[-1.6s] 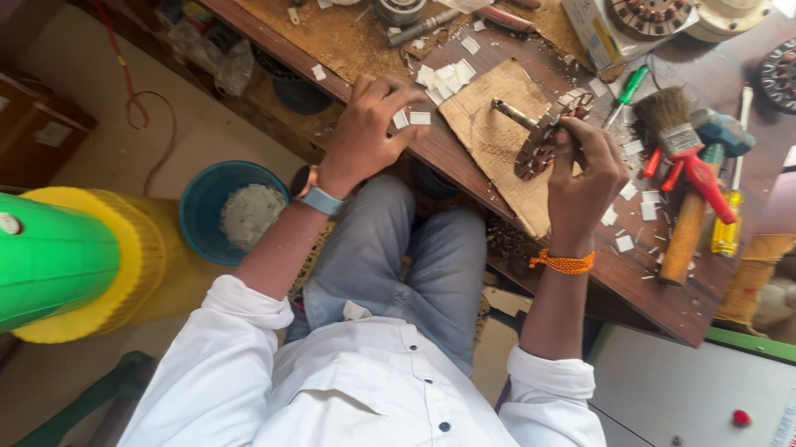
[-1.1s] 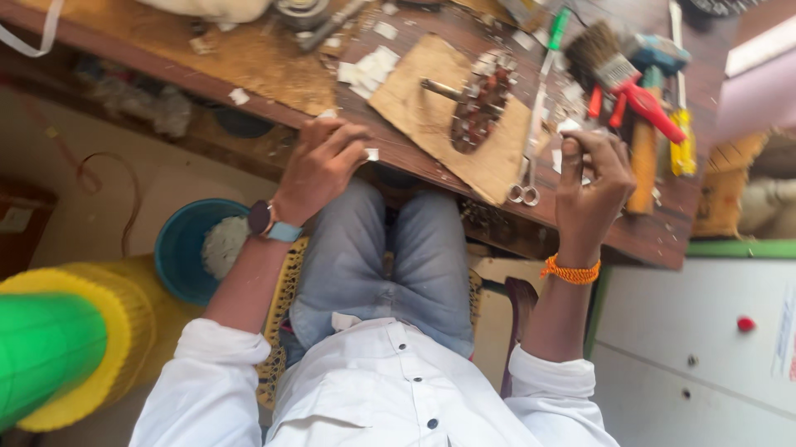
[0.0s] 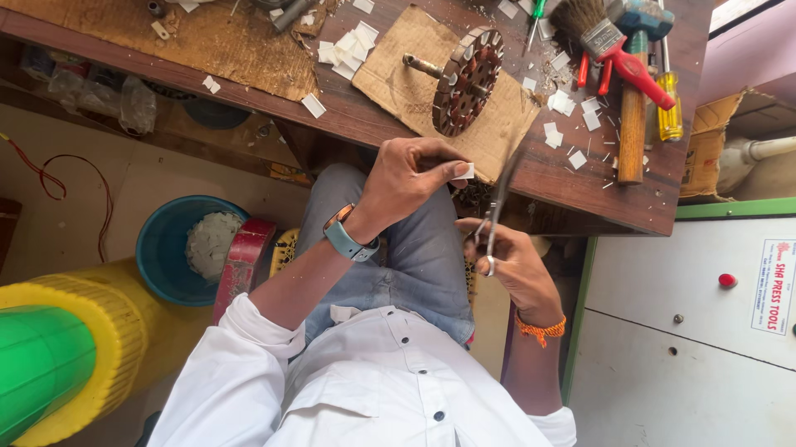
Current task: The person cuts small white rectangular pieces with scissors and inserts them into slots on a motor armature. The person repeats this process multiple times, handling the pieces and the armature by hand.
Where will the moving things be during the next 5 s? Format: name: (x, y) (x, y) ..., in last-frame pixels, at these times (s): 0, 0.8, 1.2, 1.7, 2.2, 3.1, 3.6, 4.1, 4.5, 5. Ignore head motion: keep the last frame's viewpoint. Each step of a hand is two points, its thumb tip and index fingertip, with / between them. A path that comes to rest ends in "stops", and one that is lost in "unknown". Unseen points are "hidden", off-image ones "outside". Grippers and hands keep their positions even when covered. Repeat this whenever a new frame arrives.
motor armature with shaft: (466, 82) (466, 82) (466, 82) (466, 82) (466, 82) (466, 82) (466, 82) (462, 75) (471, 68) (483, 54)
steel scissors: (499, 201) (468, 217) (512, 194) (511, 114) stops
small white rectangular piece: (465, 171) (460, 179) (457, 161) (417, 173) (439, 184) (456, 194) (479, 168) (460, 77) (464, 67) hidden
left hand: (465, 170)/(465, 167) (462, 171)/(459, 170) (451, 158)/(456, 154) (413, 172)/(408, 175) (442, 180)/(441, 179) (462, 191)/(444, 198) (452, 162)/(439, 137) (452, 101)/(450, 63) (455, 85)/(456, 44) (476, 50)/(458, 48)
right hand: (469, 270)/(458, 228) (449, 285)/(446, 263) (496, 230)/(491, 206) (518, 155)/(512, 132) (446, 184)/(448, 172) (457, 200)/(467, 192) (483, 174)/(486, 175) (463, 79)/(469, 74) (467, 82)/(474, 50) (501, 95)/(499, 88)

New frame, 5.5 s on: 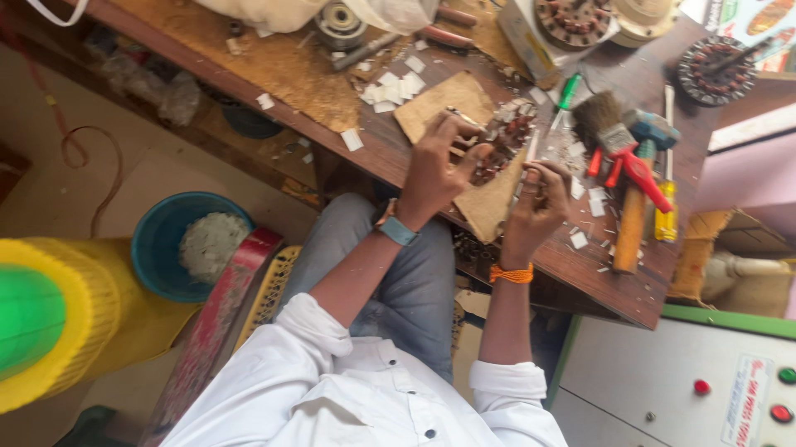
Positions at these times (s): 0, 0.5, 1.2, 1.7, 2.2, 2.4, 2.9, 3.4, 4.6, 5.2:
steel scissors: (526, 171) (526, 171) (527, 235) (529, 279) (479, 286) (479, 280) (493, 282) (483, 284) (524, 201) (529, 203)
small white rectangular piece: (352, 139) (350, 141) (404, 178) (467, 224) (472, 245) (474, 246) (485, 243) (483, 248) (438, 225) (453, 270)
left hand: (490, 146)/(477, 130) (333, 172)/(347, 141) (395, 179)/(401, 154) (464, 219)/(466, 210) (469, 239)/(469, 237) (469, 240)/(470, 238) (486, 235)/(484, 237) (483, 242)/(480, 243) (433, 223)/(436, 218) (447, 268)/(450, 263)
right hand: (533, 168)/(527, 164) (540, 169)/(533, 168) (500, 260)/(521, 237) (475, 313)/(480, 281) (434, 349)/(424, 294) (436, 344)/(430, 295) (453, 340)/(446, 286) (448, 355)/(439, 297) (523, 233)/(523, 215) (454, 266)/(456, 262)

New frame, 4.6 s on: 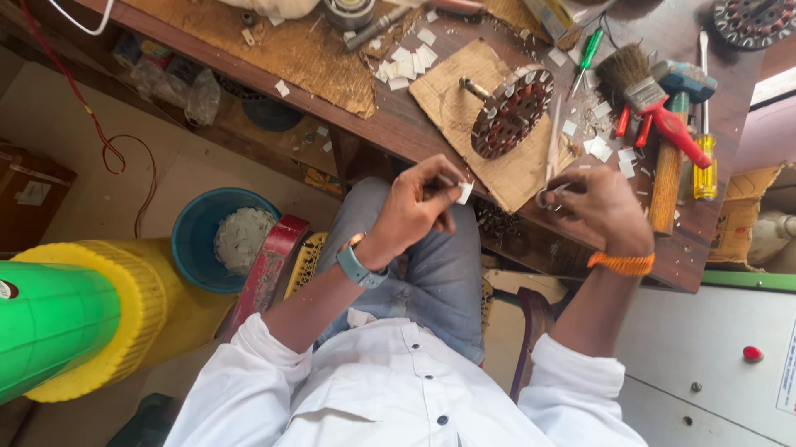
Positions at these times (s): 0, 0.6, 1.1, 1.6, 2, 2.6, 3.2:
small white rectangular piece: (464, 192) (479, 239) (468, 245) (480, 242) (539, 212) (513, 105) (509, 100)
left hand: (459, 193)/(461, 188) (476, 238)/(478, 232) (472, 251)/(458, 245) (477, 240)/(472, 243) (486, 152)/(462, 108) (500, 128)/(502, 78) (501, 127)/(504, 93)
right hand: (551, 199)/(550, 181) (482, 237)/(484, 233) (472, 253)/(473, 244) (479, 245)/(487, 242) (539, 218)/(540, 221) (519, 103)/(521, 98) (513, 107)/(518, 105)

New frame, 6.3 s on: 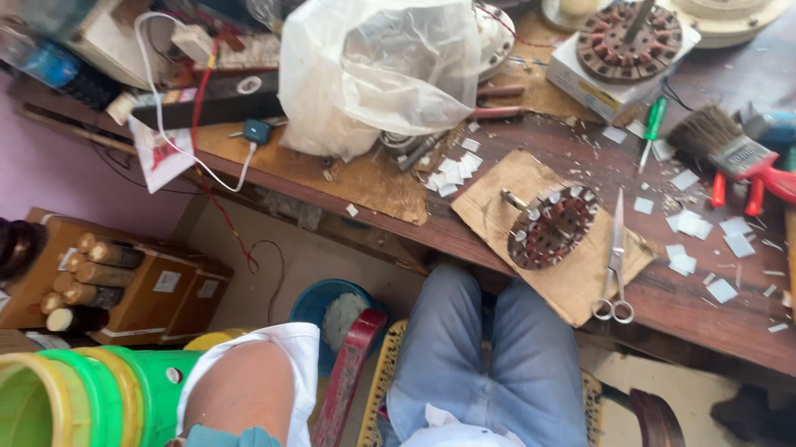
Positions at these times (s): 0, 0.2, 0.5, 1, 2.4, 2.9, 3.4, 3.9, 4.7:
steel scissors: (614, 263) (614, 263) (614, 263) (614, 263) (611, 327) (599, 350) (654, 382) (615, 360) (575, 344)
small white rectangular piece: hidden hidden hidden hidden (503, 365) (513, 377) (559, 378) (565, 344) (562, 300)
left hand: (126, 369)/(83, 368) outside (413, 153)/(413, 142) (448, 164)/(448, 153) (490, 356)/(503, 355) (503, 369)/(518, 365) (552, 385)/(558, 375) (558, 351)/(568, 334) (560, 296)/(564, 291)
right hand: (724, 401)/(724, 381) (769, 402)/(765, 376) (692, 387)/(677, 360) (658, 355)/(650, 339) (552, 355)/(550, 335) (533, 368)/(544, 351) (573, 379)/(587, 368) (567, 396)/(568, 369) (562, 425)/(535, 356)

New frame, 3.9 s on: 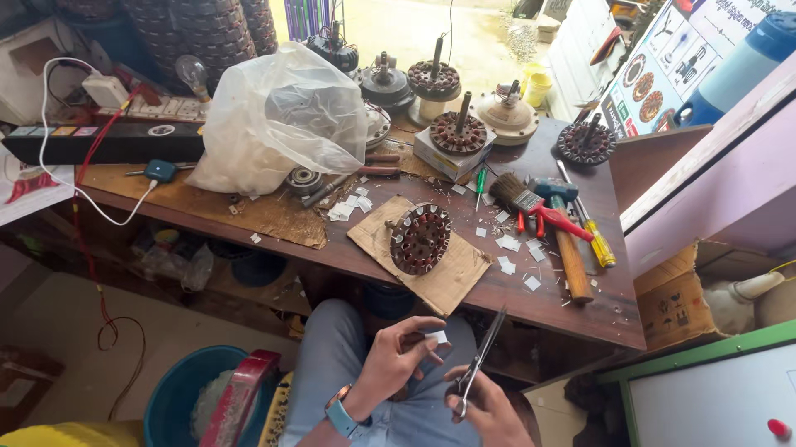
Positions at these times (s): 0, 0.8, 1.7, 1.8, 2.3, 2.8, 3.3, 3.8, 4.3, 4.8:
steel scissors: (479, 360) (438, 315) (426, 310) (427, 306) (469, 252) (440, 228) stops
small white rectangular piece: (438, 338) (431, 293) (428, 290) (429, 290) (400, 310) (423, 344) (421, 376) (420, 358) (454, 297) (466, 233)
left hand: (433, 344)/(439, 330) (429, 289)/(432, 287) (424, 283)/(427, 288) (425, 283)/(427, 290) (397, 310)/(397, 307) (417, 341)/(413, 346) (417, 380)/(418, 360) (418, 358)/(413, 367) (409, 280)/(391, 257) (416, 237)/(408, 212)
right hand: (447, 402)/(447, 380) (438, 393)/(417, 357) (434, 392)/(427, 374) (436, 385)/(433, 376) (499, 280)/(509, 263) (427, 346)/(424, 330) (427, 371)/(434, 369) (413, 366)/(423, 358) (459, 305)/(460, 308) (471, 235)/(470, 232)

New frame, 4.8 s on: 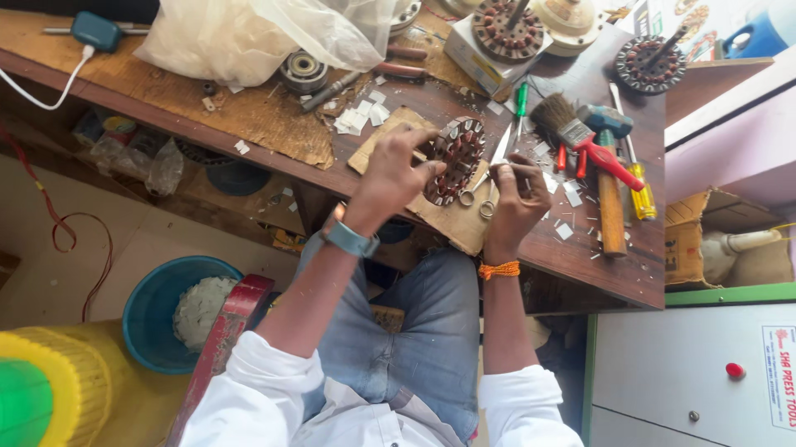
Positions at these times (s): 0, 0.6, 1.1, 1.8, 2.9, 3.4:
small white rectangular piece: (500, 164) (446, 224) (446, 227) (442, 153) hidden hidden
left hand: (444, 163)/(437, 130) (441, 234)/(441, 221) (441, 230)/(434, 223) (431, 180)/(430, 138) (460, 152)/(440, 140) (409, 137)/(386, 117)
right hand: (506, 167)/(506, 163) (446, 237)/(451, 230) (447, 231)/(447, 226) (444, 155)/(447, 154) (505, 188)/(503, 182) (512, 184)/(506, 177)

